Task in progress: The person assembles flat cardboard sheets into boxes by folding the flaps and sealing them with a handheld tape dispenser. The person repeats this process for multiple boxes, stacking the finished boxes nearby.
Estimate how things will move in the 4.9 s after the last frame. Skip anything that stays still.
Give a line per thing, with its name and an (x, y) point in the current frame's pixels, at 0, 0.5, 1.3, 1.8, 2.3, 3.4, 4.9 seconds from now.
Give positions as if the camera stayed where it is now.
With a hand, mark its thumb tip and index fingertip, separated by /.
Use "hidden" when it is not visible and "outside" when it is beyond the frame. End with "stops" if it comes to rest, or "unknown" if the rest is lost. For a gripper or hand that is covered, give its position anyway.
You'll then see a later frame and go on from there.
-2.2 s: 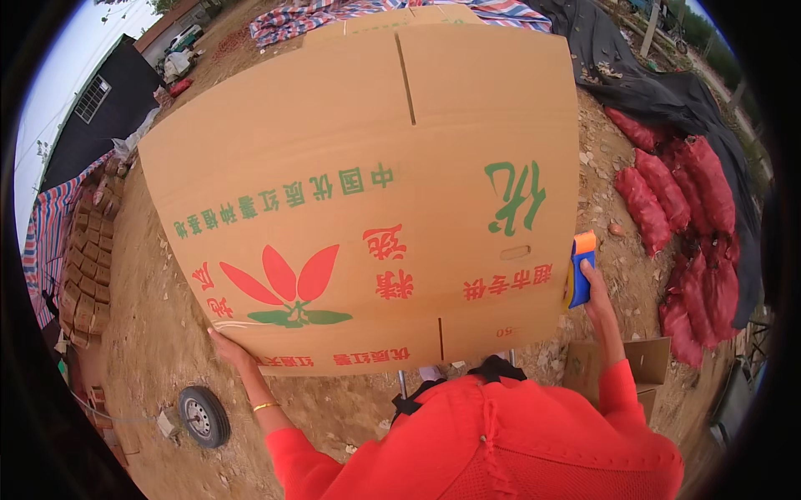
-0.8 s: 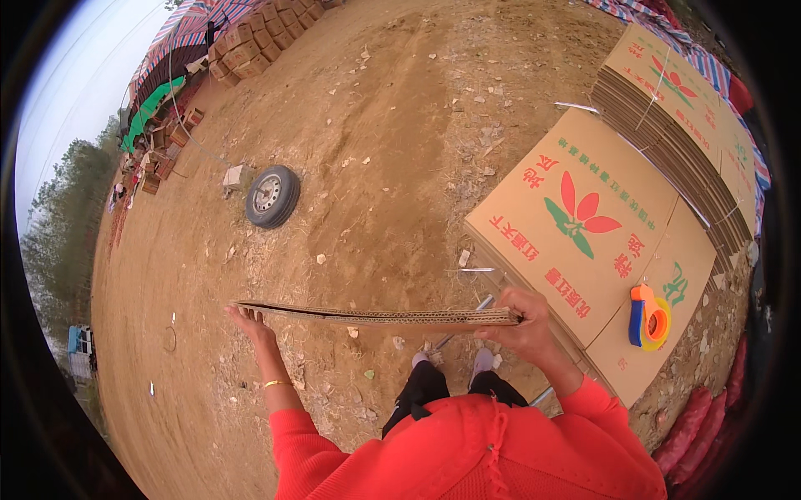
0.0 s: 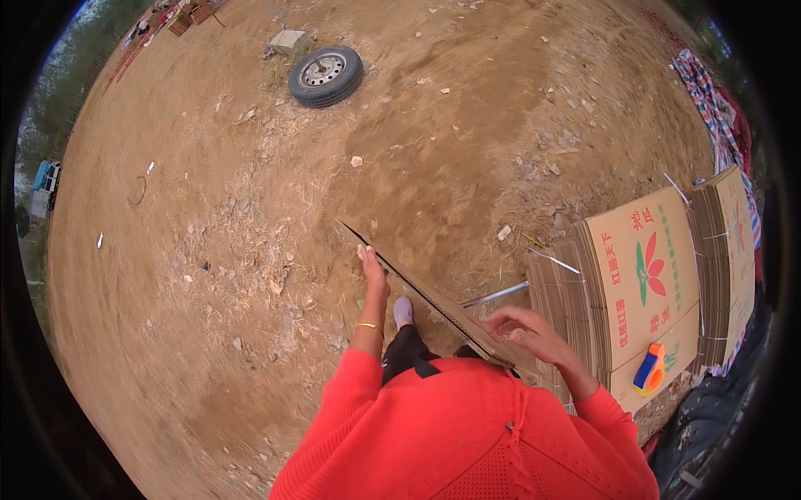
printed brown cardboard box: (425, 295) (440, 286) (409, 229) (388, 235) (376, 243) (407, 242) (402, 243)
left hand: (368, 246)/(367, 244) (408, 248)/(390, 237) (380, 285)/(350, 249) (399, 300)/(379, 291) (313, 294)/(286, 307) (381, 272)/(368, 240) (363, 279)/(361, 260)
right hand: (498, 345)/(490, 321) (444, 298)/(449, 280) (475, 192)/(481, 193) (412, 186)/(412, 182) (403, 221)/(401, 217) (414, 202)/(410, 197) (445, 293)/(442, 261)

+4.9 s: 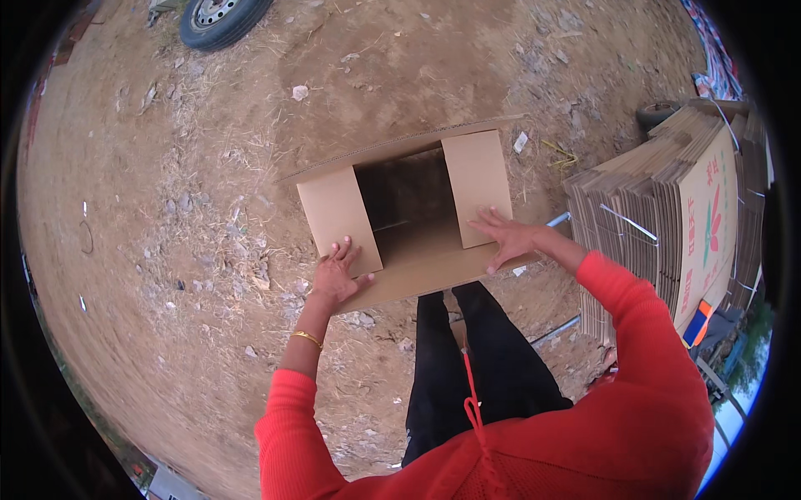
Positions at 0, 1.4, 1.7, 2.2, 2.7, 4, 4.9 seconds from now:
left hand: (372, 277)/(357, 246) (346, 235)/(303, 234) (349, 238)/(308, 236) (352, 239)/(311, 237) (349, 241)/(314, 242) (361, 225)/(317, 218) (409, 195)/(361, 181)
right hand: (492, 275)/(472, 221) (452, 206)/(448, 188) (425, 160)/(420, 144) (433, 215)/(422, 195) (419, 225)/(414, 191) (492, 170)/(511, 160) (549, 231)/(563, 199)

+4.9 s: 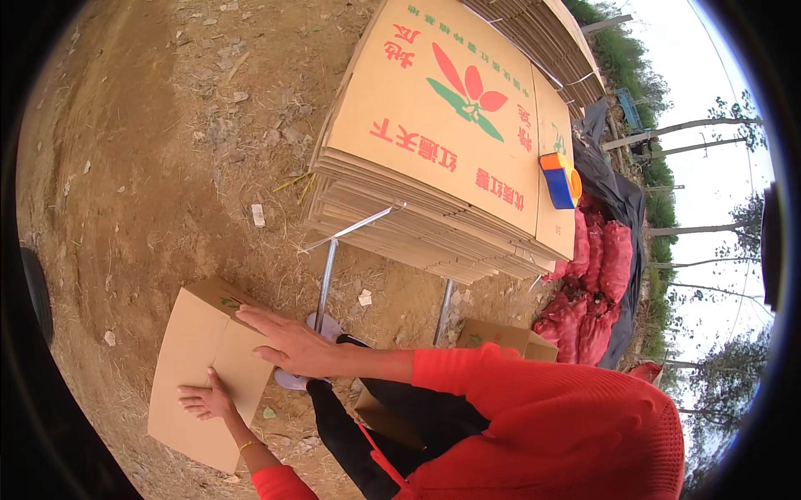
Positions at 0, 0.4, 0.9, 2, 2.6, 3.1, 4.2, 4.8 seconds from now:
printed brown cardboard box: (215, 372) (212, 361) (210, 377) (217, 379) (216, 381) (219, 380) (211, 365) (199, 397)
blue and orange tape dispenser: (561, 181) (568, 178) (568, 173) (237, 281) (235, 286) (232, 287) (185, 278) (162, 397)
left hand: (209, 367)/(178, 387) (213, 358)/(178, 379) (216, 367)/(180, 389) (220, 356)/(185, 382) (223, 356)/(186, 378) (225, 353)/(188, 374) (225, 345)/(196, 349) (172, 440)/(161, 431)
right hand: (265, 347)/(252, 305) (560, 176)/(580, 163) (560, 172)/(563, 169) (232, 305)/(247, 283) (240, 306)/(244, 279) (239, 307)/(240, 279) (203, 291)/(197, 266) (190, 404)/(164, 387)

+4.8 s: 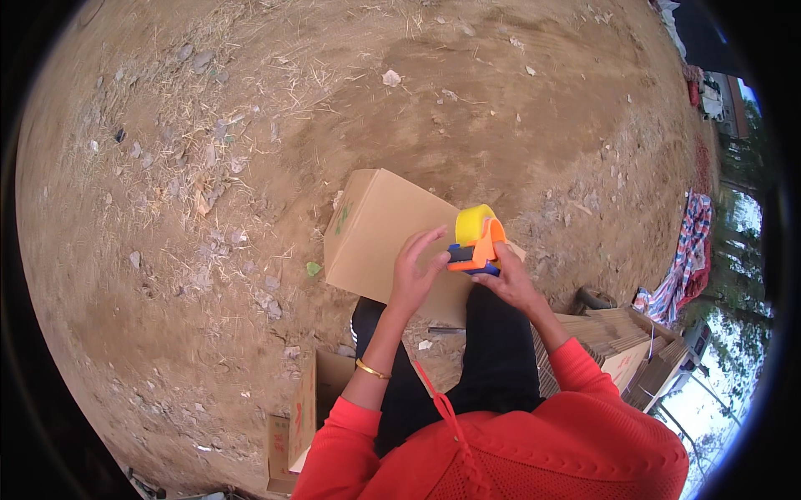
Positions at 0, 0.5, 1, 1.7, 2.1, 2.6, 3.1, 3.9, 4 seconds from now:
blue and orange tape dispenser: (477, 244) (435, 267) (432, 282) (422, 282) (427, 289) (422, 296) (418, 286) (428, 270) (430, 270)
left hand: (445, 253)/(443, 232) (408, 251)/(407, 257) (387, 248)/(388, 254) (384, 273)/(393, 246) (373, 273)/(390, 261) (389, 267)/(394, 274) (361, 243)/(367, 246) (335, 204)/(340, 204) (342, 210)/(346, 209)
right hand: (476, 279)/(487, 250) (443, 298)/(452, 264) (437, 304)/(443, 268) (428, 304)/(437, 275) (432, 309)/(434, 283) (430, 318)/(439, 290) (426, 307)/(442, 284) (433, 283)/(443, 275) (433, 285)/(445, 276)

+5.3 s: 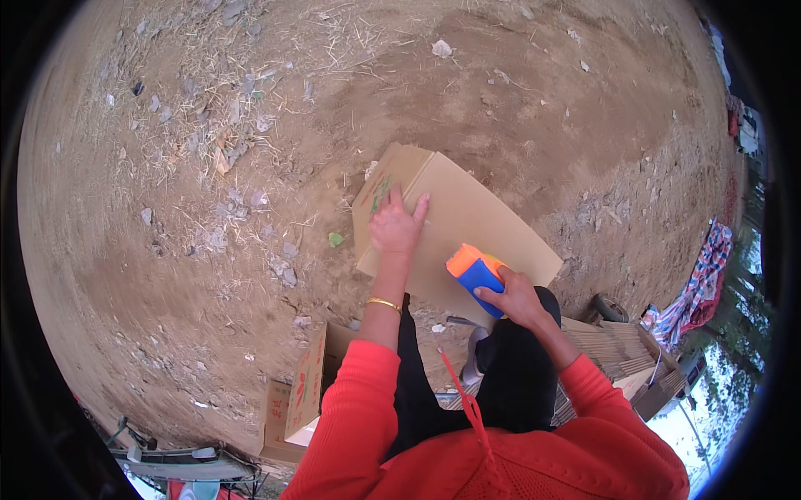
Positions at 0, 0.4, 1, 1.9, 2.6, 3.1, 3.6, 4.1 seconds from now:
printed brown cardboard box: (451, 231) (460, 241) (437, 243) (455, 247) hidden hidden hidden hidden
blue and orange tape dispenser: (479, 278) (526, 307) (550, 311) (517, 285) (496, 267) (494, 284) (492, 277) (496, 277)
left hand: (427, 196)/(395, 183) (417, 195)/(386, 186) (385, 177)/(350, 176) (451, 246)/(431, 217) unknown
right hand: (479, 292)/(499, 283) (526, 321)/(537, 308) (552, 325)/(556, 313) (517, 300)/(519, 285) (493, 278)/(496, 268) (488, 279)/(486, 278) (483, 275)/(485, 276) (488, 279)/(489, 276)

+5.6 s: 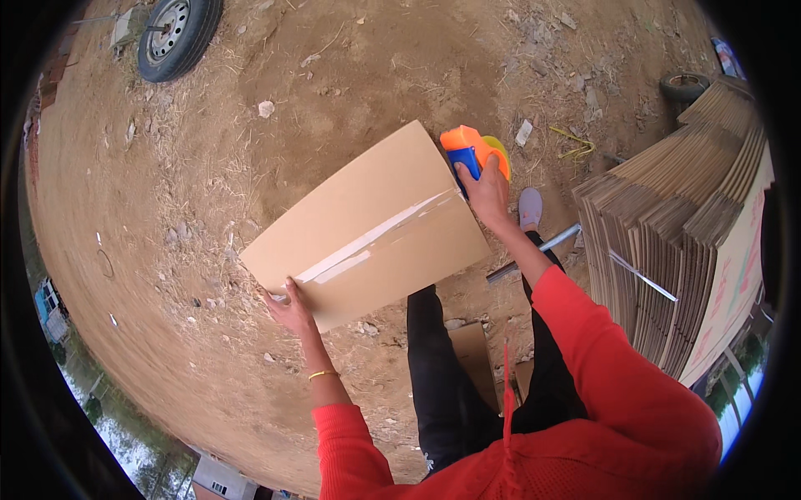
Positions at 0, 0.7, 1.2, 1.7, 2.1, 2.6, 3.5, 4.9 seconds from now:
printed brown cardboard box: (369, 227) (357, 216) (357, 216) (357, 216) (357, 216) (357, 216) (357, 216) (344, 205)
blue and orange tape dispenser: (473, 156) (406, 241) (438, 257) (447, 247) (420, 258) (460, 304) (451, 272) (438, 232)
left hand: (291, 280)/(263, 292) (329, 261)/(318, 241) (374, 179)/(386, 177) (402, 241)/(415, 240) (377, 218)/(386, 222) (245, 136)/(254, 142) (320, 152)/(316, 142) (276, 152)/(277, 160)
right hand: (456, 164)/(483, 161) (408, 271)/(435, 227) (432, 289)/(460, 261) (445, 284)/(467, 244) (423, 280)/(443, 247) (460, 325)/(471, 301) (446, 286)/(466, 272) (418, 231)/(427, 236)

